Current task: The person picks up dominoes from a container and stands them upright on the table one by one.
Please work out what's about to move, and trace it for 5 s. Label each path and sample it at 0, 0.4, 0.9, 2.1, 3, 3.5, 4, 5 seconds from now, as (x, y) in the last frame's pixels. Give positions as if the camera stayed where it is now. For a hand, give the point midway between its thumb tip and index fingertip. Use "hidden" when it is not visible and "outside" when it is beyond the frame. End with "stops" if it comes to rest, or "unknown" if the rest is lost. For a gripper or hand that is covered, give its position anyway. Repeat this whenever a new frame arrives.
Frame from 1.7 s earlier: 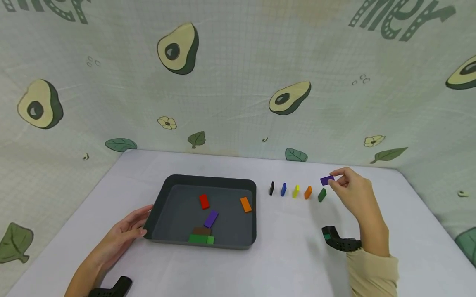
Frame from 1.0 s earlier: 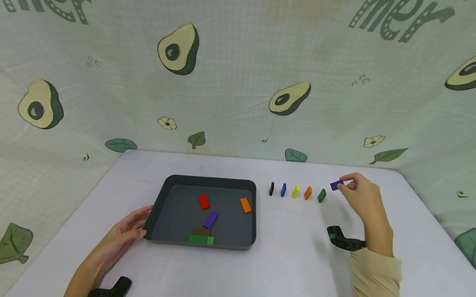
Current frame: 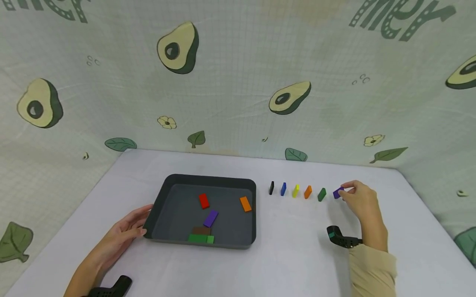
orange domino: (245, 204) (245, 204) (245, 204) (245, 204) (245, 204) (245, 204) (242, 195) (245, 226)
red domino: (204, 201) (204, 201) (204, 201) (204, 201) (204, 201) (204, 201) (197, 200) (198, 214)
right hand: (347, 192) (347, 194) (346, 195) (345, 191) (303, 180) (234, 225) (218, 239) (208, 236)

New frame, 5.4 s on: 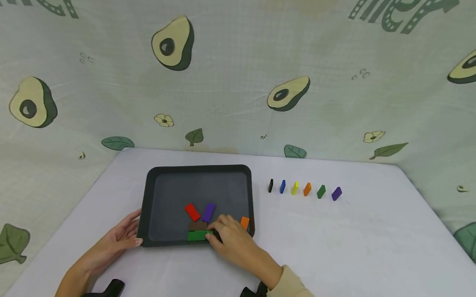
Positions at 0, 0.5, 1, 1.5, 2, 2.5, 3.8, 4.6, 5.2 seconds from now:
light green domino: (207, 235) (206, 236) (203, 236) (222, 221) (250, 199) (272, 197) stops
right hand: (207, 239) (208, 240) (208, 238) (226, 221) (259, 199) (278, 196) (273, 198) (273, 198) (269, 195)

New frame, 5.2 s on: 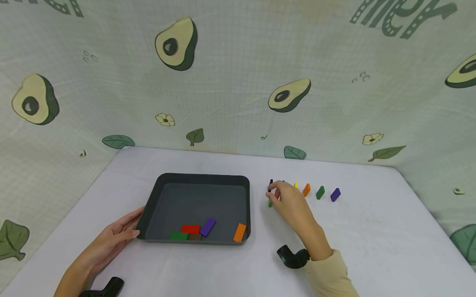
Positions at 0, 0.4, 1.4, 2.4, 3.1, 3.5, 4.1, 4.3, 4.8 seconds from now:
orange domino: (239, 233) (239, 233) (238, 236) (229, 230) stops
right hand: (269, 195) (249, 207) (234, 235) (227, 231) (228, 233) stops

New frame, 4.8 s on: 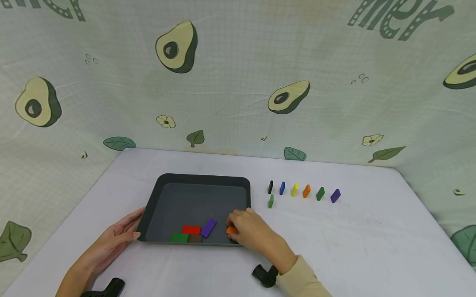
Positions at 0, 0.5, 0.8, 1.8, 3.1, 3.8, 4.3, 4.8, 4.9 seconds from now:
orange domino: (232, 230) (238, 217) (241, 214) (228, 219) (242, 215) (283, 192) (286, 196) (283, 201) (283, 202)
right hand: (228, 236) (235, 221) (250, 216) (228, 230) (243, 218) (288, 194) (289, 197) (287, 200) (286, 200)

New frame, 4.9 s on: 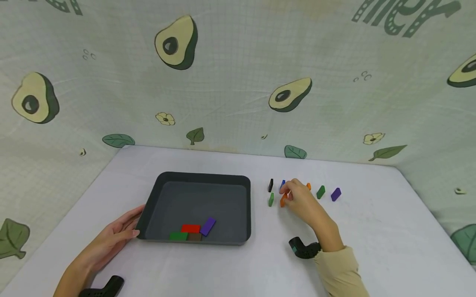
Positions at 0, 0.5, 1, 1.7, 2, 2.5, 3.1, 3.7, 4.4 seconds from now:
red domino: (191, 229) (191, 229) (191, 229) (191, 229) (191, 229) (191, 229) (199, 224) (212, 225) (227, 228)
purple domino: (208, 227) (208, 227) (208, 227) (208, 227) (208, 227) (208, 227) (218, 224) (240, 230) (240, 230)
dark green domino: (178, 236) (178, 236) (178, 236) (178, 236) (178, 236) (178, 236) (187, 231) (223, 236) (237, 237)
brown domino: (195, 237) (195, 237) (195, 237) (195, 237) (195, 237) (195, 237) (205, 234) (208, 234) (222, 236)
right hand: (287, 199) (286, 200) (286, 201) (276, 197) (248, 215) (228, 238) (231, 234) (227, 229) (226, 229)

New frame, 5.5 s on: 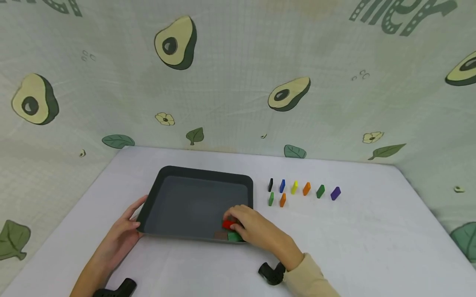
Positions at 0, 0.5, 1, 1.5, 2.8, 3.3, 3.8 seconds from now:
red domino: (229, 224) (235, 217) (248, 212) (260, 206) (296, 195) (296, 200) (296, 201)
right hand: (227, 227) (233, 223) (247, 214) (261, 209) (301, 196) (302, 202) (301, 203)

